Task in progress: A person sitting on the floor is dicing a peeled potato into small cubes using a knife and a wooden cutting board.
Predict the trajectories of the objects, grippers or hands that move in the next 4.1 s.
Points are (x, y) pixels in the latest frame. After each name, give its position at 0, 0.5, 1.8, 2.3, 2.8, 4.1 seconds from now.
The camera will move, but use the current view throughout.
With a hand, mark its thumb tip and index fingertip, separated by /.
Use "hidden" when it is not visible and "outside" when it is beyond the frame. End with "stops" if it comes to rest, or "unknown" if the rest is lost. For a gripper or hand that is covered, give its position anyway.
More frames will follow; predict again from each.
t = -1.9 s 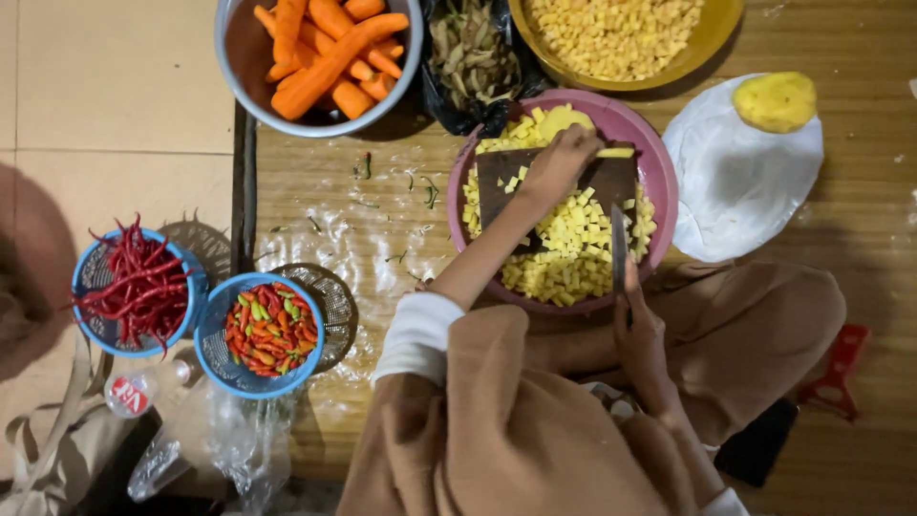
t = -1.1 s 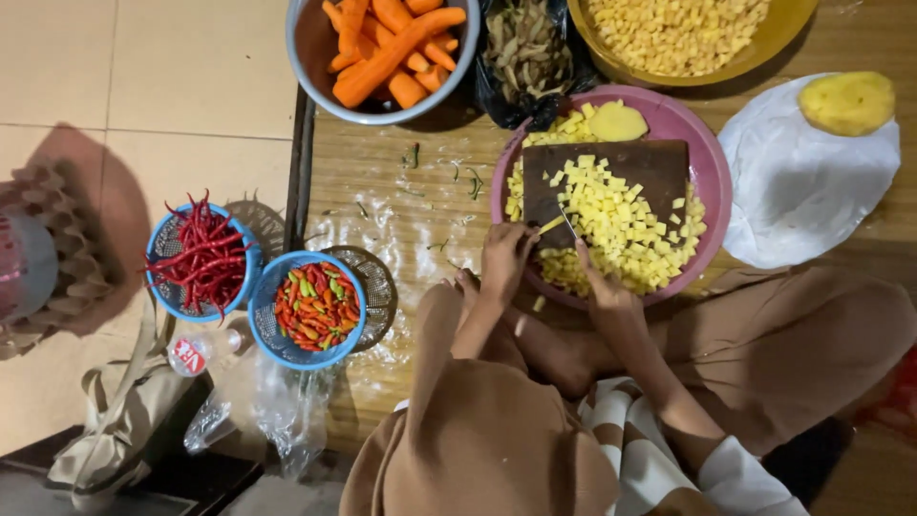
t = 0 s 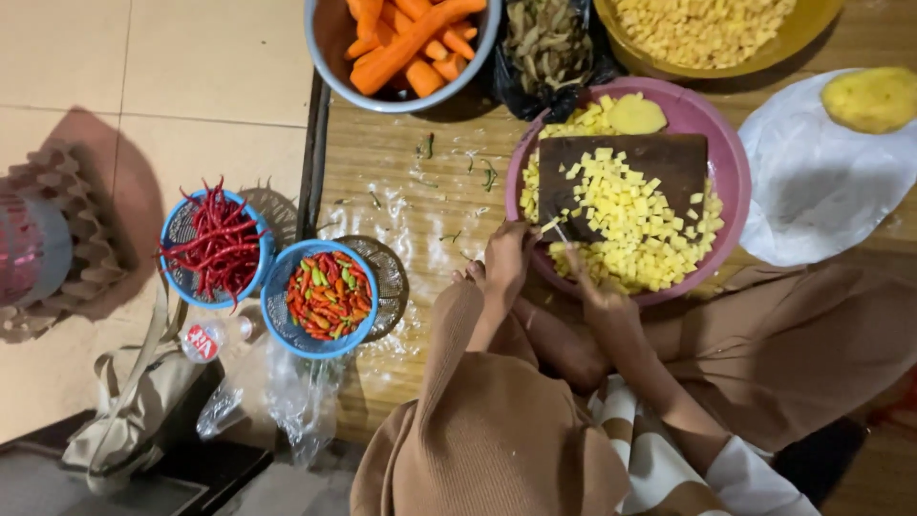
kitchen knife: (563, 238) (586, 236) (719, 272) (703, 260) (671, 253) (606, 195)
flat peeled potato slice: (636, 116) (636, 116) (636, 116) (635, 128) (621, 129) (593, 210)
left hand: (537, 239)/(530, 238) (562, 244)/(554, 241) (685, 232)/(702, 192) (608, 118)/(616, 105) (612, 127)/(612, 106) (572, 222)/(587, 200)
right hand: (584, 288)/(567, 258) (604, 287)/(584, 248) (711, 306)/(730, 268) (696, 298)/(712, 258) (672, 289)/(681, 249) (614, 262)/(617, 215)

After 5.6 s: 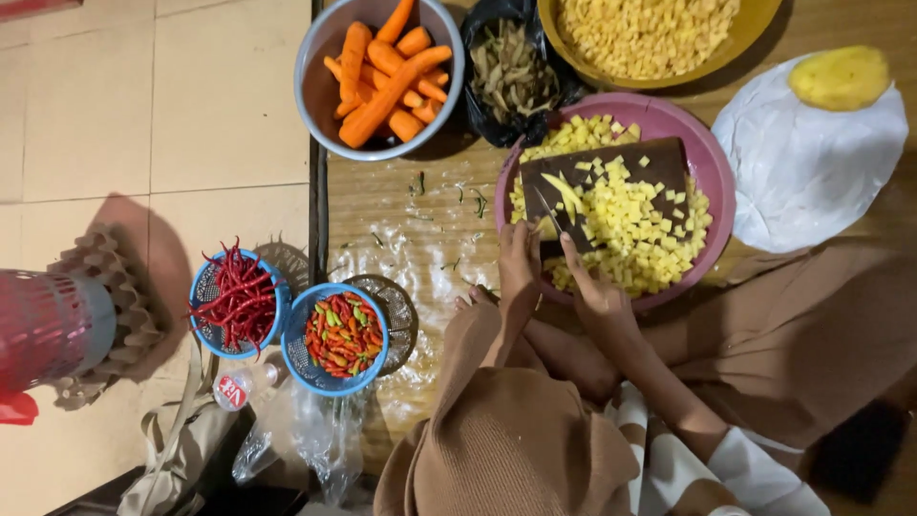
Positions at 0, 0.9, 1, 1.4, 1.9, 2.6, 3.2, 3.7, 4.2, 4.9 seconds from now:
kitchen knife: (556, 226) (553, 235) (557, 239) (555, 238) (541, 231) (537, 222) (530, 223) (535, 219) (564, 233) (615, 229)
flat peeled potato slice: (545, 228) (534, 223) (534, 229) (538, 228) (533, 239) (531, 219) (526, 225) (516, 234) (527, 224) (542, 209)
right hand: (583, 283)/(555, 245) (586, 292)/(568, 258) (588, 295)/(572, 258) (569, 288)/(556, 250) (568, 275)/(543, 236) (548, 276)/(543, 232) (543, 293)/(537, 233) (549, 265)/(541, 221) (569, 251)/(562, 208) (619, 255)/(620, 210)

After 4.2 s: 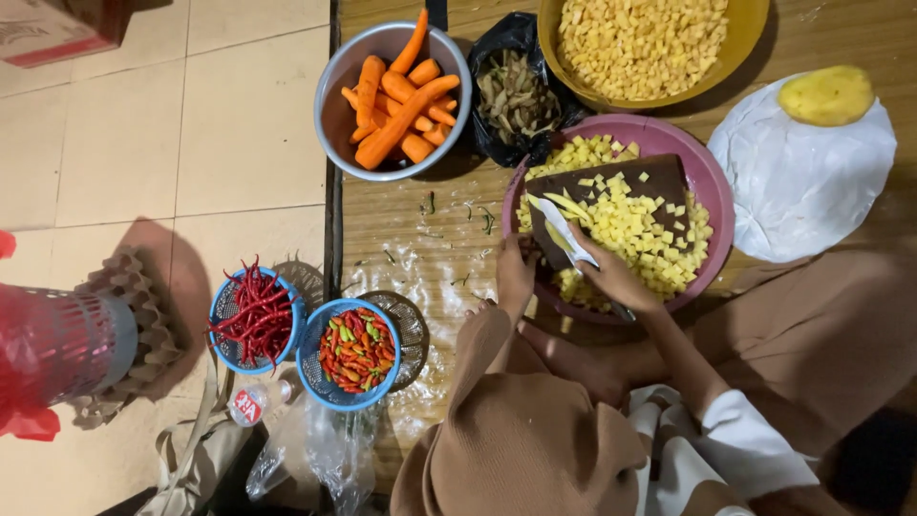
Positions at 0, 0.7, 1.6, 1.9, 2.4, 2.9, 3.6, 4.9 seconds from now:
kitchen knife: (570, 244) (619, 238) (615, 212) (572, 209) (598, 225) (593, 259) (566, 249) (537, 232)
flat peeled potato slice: (534, 236) (547, 222) (534, 235) (550, 239) (547, 233) (555, 235) (548, 236) (544, 233)
left hand: (539, 252)/(527, 239) (549, 243)/(535, 232) (535, 252)/(529, 242) (544, 235)/(549, 227) (576, 237)/(534, 220) (549, 249)/(550, 229) (536, 247)/(533, 239) (540, 259)/(535, 255)
right hand: (576, 261)/(567, 220) (623, 262)/(623, 220) (605, 236)/(628, 257) (569, 236)/(588, 247) (589, 244)/(594, 233) (606, 297)/(605, 276) (597, 293)/(572, 253) (553, 289)/(545, 235)

